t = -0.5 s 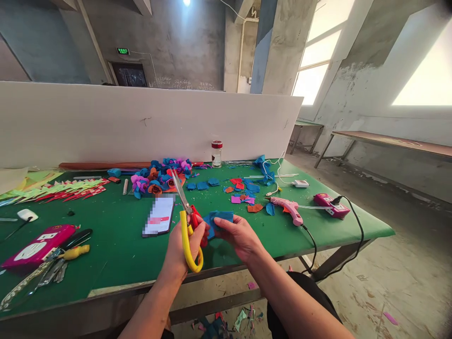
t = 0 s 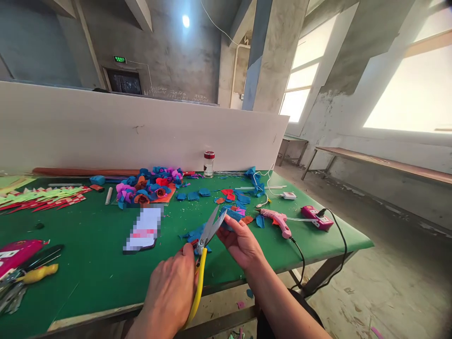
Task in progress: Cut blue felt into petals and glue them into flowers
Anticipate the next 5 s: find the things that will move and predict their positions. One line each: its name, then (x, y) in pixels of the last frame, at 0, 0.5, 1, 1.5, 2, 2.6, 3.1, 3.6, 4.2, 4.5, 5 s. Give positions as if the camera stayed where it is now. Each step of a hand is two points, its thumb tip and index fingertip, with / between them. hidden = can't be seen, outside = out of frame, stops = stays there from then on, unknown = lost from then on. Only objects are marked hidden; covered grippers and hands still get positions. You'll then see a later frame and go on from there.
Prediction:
scissors with yellow and red handles: (201, 250) (203, 250) (204, 249) (205, 251) (205, 255) (180, 239) (193, 243) (180, 236) (192, 248) (199, 252) (202, 252)
blue felt piece being cut into a petal: (230, 219) (228, 219) (228, 220) (231, 220) (233, 223) (227, 231) (215, 244) (205, 242) (227, 218) (231, 215) (232, 216)
left hand: (186, 267)/(193, 257) (191, 269)/(196, 261) (192, 268)/(198, 263) (193, 270)/(199, 265) (196, 274)/(198, 275) (200, 250)/(196, 250) (204, 254)/(197, 252) (198, 245)/(191, 244) (190, 262)/(192, 262) (184, 272)/(191, 261) (186, 274)/(194, 264)
right hand: (225, 217)/(226, 216) (223, 220)/(224, 220) (223, 220)/(224, 220) (225, 220)/(227, 220) (230, 224)/(230, 221) (221, 232)/(223, 231) (207, 256)/(207, 253) (205, 250)/(202, 248) (226, 219)/(228, 221) (228, 217)/(229, 219) (228, 217)/(230, 217)

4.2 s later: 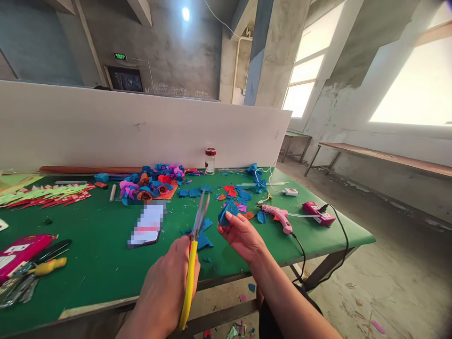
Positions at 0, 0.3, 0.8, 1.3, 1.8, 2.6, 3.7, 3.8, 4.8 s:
scissors with yellow and red handles: (194, 242) (201, 247) (204, 246) (202, 247) (203, 247) (204, 247) (181, 232) (179, 233) (185, 231)
blue felt piece being cut into a petal: (227, 214) (232, 211) (232, 212) (231, 212) (230, 212) (229, 214) (208, 234) (207, 235) (211, 235)
left hand: (192, 256)/(194, 256) (186, 265)/(193, 255) (188, 267)/(196, 258) (185, 264)/(194, 256) (187, 267)/(196, 257) (191, 269)/(198, 260) (201, 242)/(195, 240) (203, 243)/(195, 242) (206, 242)/(199, 239)
right hand: (227, 214)/(229, 217) (229, 213)/(230, 214) (229, 212)/(231, 213) (226, 214)/(227, 213) (226, 215)/(227, 215) (225, 217)/(227, 219) (210, 233)/(208, 233) (206, 237)/(204, 238) (209, 234)/(206, 239)

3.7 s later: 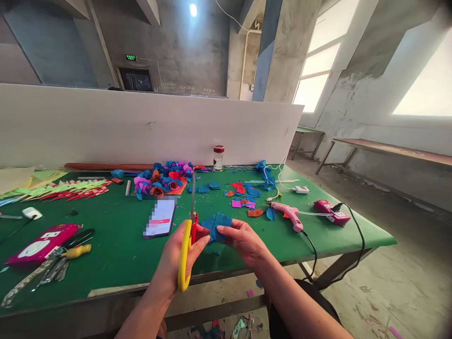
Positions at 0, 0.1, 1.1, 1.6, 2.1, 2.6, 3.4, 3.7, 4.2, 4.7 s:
scissors with yellow and red handles: (191, 224) (190, 225) (195, 224) (193, 225) (203, 228) (201, 234) (202, 233) (201, 233) (207, 236) (208, 238)
blue felt piece being cut into a petal: (218, 227) (217, 228) (220, 229) (219, 229) (217, 227) (241, 209) (245, 206) (245, 207) stops
left hand: (211, 235)/(204, 232) (212, 236)/(205, 235) (216, 234)/(208, 232) (215, 235)/(206, 232) (214, 236)/(209, 234) (194, 242)/(192, 242) (193, 239)/(191, 241) (193, 239)/(191, 240) (200, 242)/(197, 241) (199, 250)/(202, 246)
right hand: (219, 227)/(217, 227) (216, 230)/(214, 231) (219, 227)/(216, 232) (219, 226)/(216, 230) (220, 228)/(218, 230) (240, 209)/(243, 213) (247, 207)/(250, 209) (247, 207)/(250, 209) (243, 210)/(241, 211) (242, 212)/(238, 212)

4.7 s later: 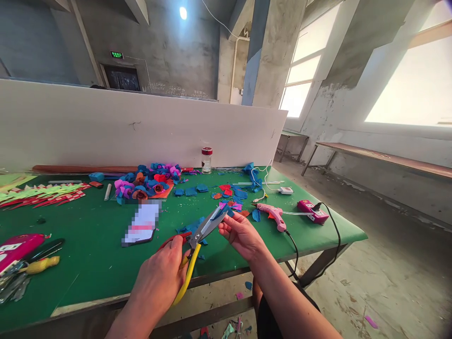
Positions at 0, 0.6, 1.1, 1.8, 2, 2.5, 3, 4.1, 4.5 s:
blue felt piece being cut into a petal: (226, 213) (226, 214) (220, 217) (219, 220) stops
right hand: (225, 216)/(222, 215) (223, 217)/(221, 217) (218, 220)/(216, 221) (212, 225)/(210, 225) (212, 226)/(212, 226) stops

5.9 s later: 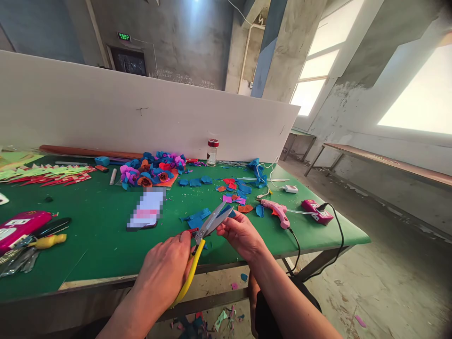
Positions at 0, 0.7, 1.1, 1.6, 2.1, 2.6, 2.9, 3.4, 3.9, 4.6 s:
scissors with yellow and red handles: (198, 239) (198, 240) (198, 241) (198, 241) (198, 241) (198, 241) (198, 240) (198, 240) (199, 241) (175, 221)
left hand: (183, 253)/(190, 246) (186, 252)/(193, 247) (187, 252)/(193, 245) (185, 253)/(192, 247) (187, 253)/(194, 245) (185, 255)/(192, 248) (182, 257)/(191, 248) (186, 254)/(190, 254) (189, 254)/(190, 257) (199, 234)/(191, 230)

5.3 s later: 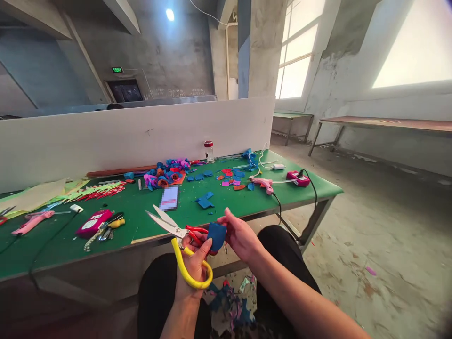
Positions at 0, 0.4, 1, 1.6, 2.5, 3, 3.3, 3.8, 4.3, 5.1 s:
scissors with yellow and red handles: (182, 238) (191, 250) (216, 298) (229, 317) (225, 338) (200, 305) (196, 269) (201, 259) (190, 247) (148, 209)
blue felt piece being cut into a petal: (216, 235) (233, 245) (253, 273) (263, 282) (272, 294) (265, 277) (254, 268) (240, 280) (238, 273) (216, 196)
left hand: (210, 237)/(201, 236) (227, 249)/(214, 248) (220, 312)/(218, 314) (236, 338)/outside outside (216, 334)/outside (228, 293)/(218, 285) (232, 274)/(222, 266) (219, 259)/(211, 257) (152, 210)/(137, 212)
right hand: (228, 211)/(220, 222) (236, 249)/(228, 242) (250, 265)/(254, 268) (260, 280)/(260, 273) (270, 297)/(263, 285) (264, 274)/(265, 272) (255, 265)/(253, 261) (250, 277)/(250, 276) (240, 269)/(242, 268) (217, 194)/(221, 197)

